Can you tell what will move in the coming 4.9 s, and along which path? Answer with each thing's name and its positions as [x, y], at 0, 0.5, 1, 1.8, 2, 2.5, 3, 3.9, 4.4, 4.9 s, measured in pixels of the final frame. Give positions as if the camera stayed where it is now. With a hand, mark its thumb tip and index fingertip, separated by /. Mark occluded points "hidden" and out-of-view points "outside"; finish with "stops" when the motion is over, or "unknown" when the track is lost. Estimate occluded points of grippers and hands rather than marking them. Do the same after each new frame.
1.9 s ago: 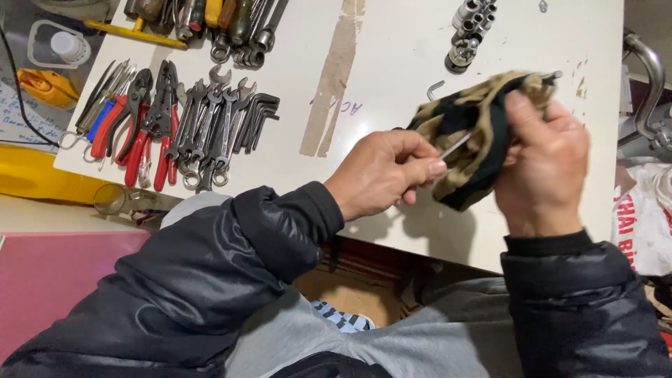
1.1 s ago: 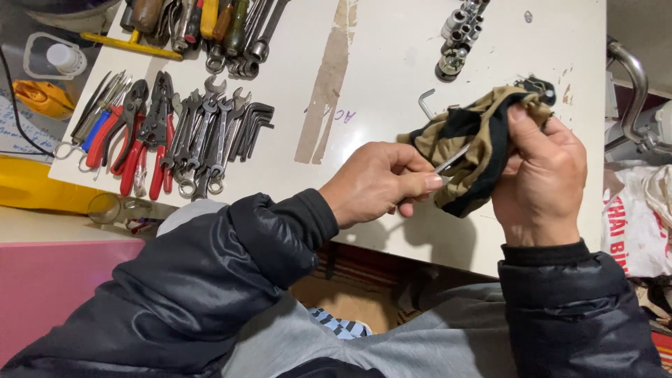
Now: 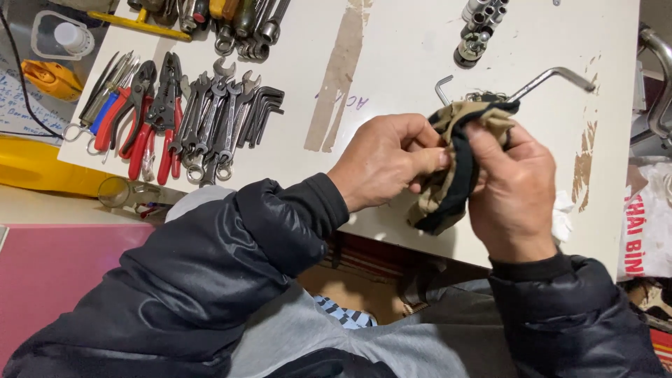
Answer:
tan and black striped cloth: [460, 158] [504, 132] [477, 138] [497, 128] [508, 126] [469, 151] [492, 135] [460, 156] [495, 137] [495, 127]
long silver hex key: [509, 102] [487, 143] [483, 126] [480, 141] [495, 141] [519, 94] [472, 142] [515, 96] [471, 152] [479, 148]
left hand: [447, 159]/[434, 162] [458, 170]/[461, 176] [452, 155]/[463, 158] [457, 166]/[460, 171] [457, 177]/[468, 182] [454, 161]/[457, 158] [455, 164]/[463, 161] [450, 164]/[441, 167] [452, 175]/[451, 181] [457, 176]/[459, 188]
right hand: [469, 126]/[463, 116] [552, 89]/[542, 93] [503, 103]/[493, 93] [536, 89]/[527, 90] [560, 82]/[550, 87] [487, 118]/[477, 105] [517, 105]/[509, 91] [474, 127]/[468, 117] [529, 104]/[517, 91] [548, 89]/[527, 87]

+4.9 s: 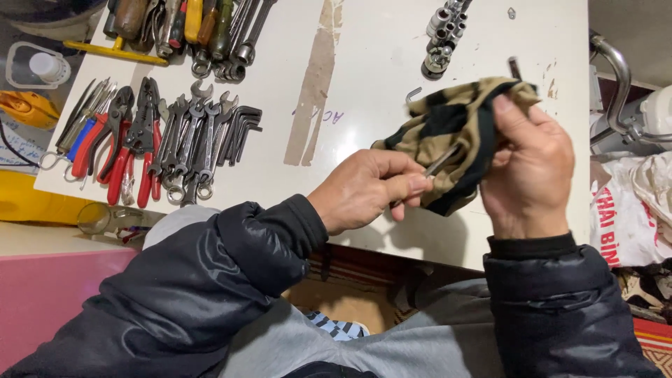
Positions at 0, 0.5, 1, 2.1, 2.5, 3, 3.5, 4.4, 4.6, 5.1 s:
tan and black striped cloth: [460, 136] [426, 168] [473, 148] [472, 135] [432, 143] [422, 107] [415, 138] [387, 156] [422, 155] [389, 123]
long silver hex key: [446, 156] [464, 109] [426, 126] [420, 144] [406, 136] [388, 125] [359, 108] [330, 86] [338, 85] [361, 107]
left hand: [428, 183]/[432, 194] [421, 178]/[411, 193] [402, 166]/[399, 169] [415, 129]/[421, 140] [419, 150]/[424, 154] [384, 131]/[389, 135] [384, 121]/[387, 110] [360, 88]/[342, 118] [349, 87]/[352, 121] [379, 137]/[376, 149]
right hand: [502, 100]/[484, 99] [434, 141]/[426, 135] [535, 110]/[517, 95] [503, 115]/[495, 93] [454, 126]/[450, 109] [450, 99]/[427, 86] [471, 108]/[429, 84] [416, 145]/[409, 164] [465, 110]/[442, 107] [397, 119]/[399, 99]

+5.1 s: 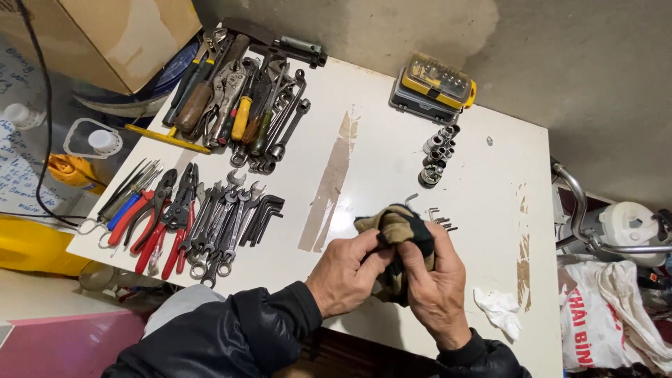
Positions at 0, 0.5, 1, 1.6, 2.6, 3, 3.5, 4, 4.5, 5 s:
tan and black striped cloth: [397, 242] [420, 243] [425, 263] [428, 252] [410, 245] [418, 267] [410, 248] [413, 236] [422, 268] [418, 255]
long silver hex key: [375, 224] [394, 247] [398, 253] [364, 260] [383, 250] [391, 246] [389, 243] [387, 240] [380, 226] [390, 245]
left hand: [388, 252]/[384, 259] [392, 249]/[391, 260] [397, 255]/[403, 258] [402, 268]/[401, 264] [391, 243]/[387, 267] [386, 240]/[396, 246] [389, 247]/[395, 256] [387, 243]/[392, 255] [379, 231]/[390, 235] [390, 248]/[390, 267]
right hand: [404, 241]/[405, 222] [446, 233]/[433, 219] [453, 226]/[440, 209] [452, 227]/[450, 217] [418, 248]/[410, 239] [443, 235]/[425, 207] [419, 246]/[412, 228] [416, 242]/[405, 218] [435, 250]/[418, 230] [417, 252]/[412, 232]

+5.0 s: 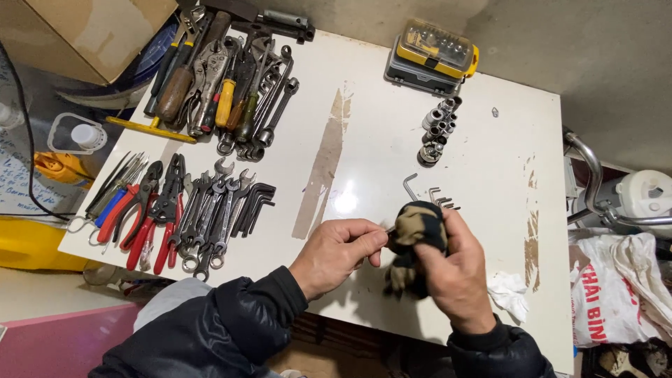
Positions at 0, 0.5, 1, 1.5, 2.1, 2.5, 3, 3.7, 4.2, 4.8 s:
tan and black striped cloth: [415, 242] [434, 239] [409, 243] [421, 235] [415, 243] [425, 256] [416, 244] [399, 247] [410, 241] [405, 246]
long silver hex key: [384, 232] [371, 214] [375, 217] [378, 220] [382, 238] [386, 242] [385, 221] [388, 250] [396, 251] [389, 258]
left hand: [384, 235]/[386, 255] [369, 217]/[381, 227] [386, 238]/[391, 252] [376, 223]/[387, 235] [384, 235]/[393, 253] [384, 245]/[397, 251] [375, 230]/[387, 242] [391, 253]/[386, 276] [394, 258]/[400, 272] [393, 257]/[401, 269]
right hand: [414, 238]/[408, 216] [434, 241]/[425, 222] [415, 244]/[404, 222] [422, 236]/[421, 215] [413, 239]/[413, 218] [437, 237]/[435, 212] [433, 227]/[429, 215] [400, 242]/[395, 231] [415, 230]/[414, 224] [406, 236]/[402, 225]

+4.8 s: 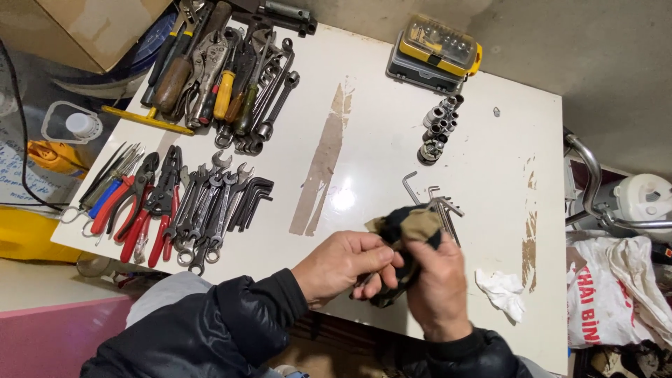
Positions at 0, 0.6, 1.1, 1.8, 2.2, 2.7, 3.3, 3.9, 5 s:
tan and black striped cloth: [404, 244] [395, 246] [395, 248] [397, 247] [395, 247] [396, 248] [438, 232] [413, 254] [422, 233]
long silver hex key: [388, 255] [416, 217] [419, 218] [426, 214] [422, 215] [422, 215] [384, 221] [395, 234] [384, 231]
left hand: [392, 254]/[400, 266] [392, 251]/[384, 258] [388, 249]/[384, 250] [392, 247]/[388, 249] [393, 245]/[383, 252] [393, 247]/[390, 257] [378, 233]/[390, 225] [391, 241]/[396, 242] [391, 240]/[391, 243]
right hand: [406, 233]/[402, 222] [395, 238]/[394, 225] [392, 239]/[390, 227] [404, 233]/[397, 220] [398, 236]/[395, 230] [400, 235]/[403, 239] [476, 215]/[460, 195] [438, 216]/[429, 201] [423, 238]/[419, 214]

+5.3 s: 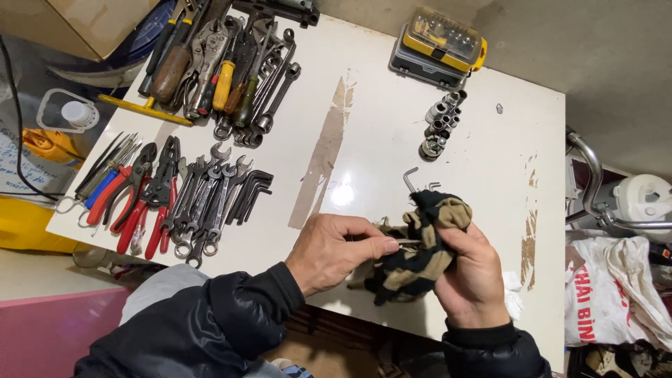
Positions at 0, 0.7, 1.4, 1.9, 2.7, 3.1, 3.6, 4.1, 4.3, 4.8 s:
tan and black striped cloth: [418, 250] [426, 239] [418, 246] [436, 240] [405, 242] [384, 242] [379, 226] [383, 239] [351, 260] [409, 221]
long silver hex key: [394, 243] [397, 249] [384, 243] [389, 234] [371, 213] [363, 203] [337, 176] [348, 191] [360, 185] [362, 197]
left hand: [394, 244]/[390, 249] [396, 249]/[390, 255] [392, 240]/[384, 244] [391, 236]/[384, 241] [387, 224]/[385, 223] [378, 212]/[375, 222] [354, 184]/[357, 195] [370, 201]/[366, 205] [358, 189]/[370, 199] [356, 198]/[365, 218]
right hand: [439, 229]/[430, 198] [441, 226]/[434, 208] [424, 239]/[421, 208] [474, 215]/[435, 189] [419, 224]/[409, 214] [388, 248]/[397, 209] [428, 235]/[421, 227] [387, 254]/[402, 215] [376, 271]/[379, 239] [449, 211]/[443, 200]

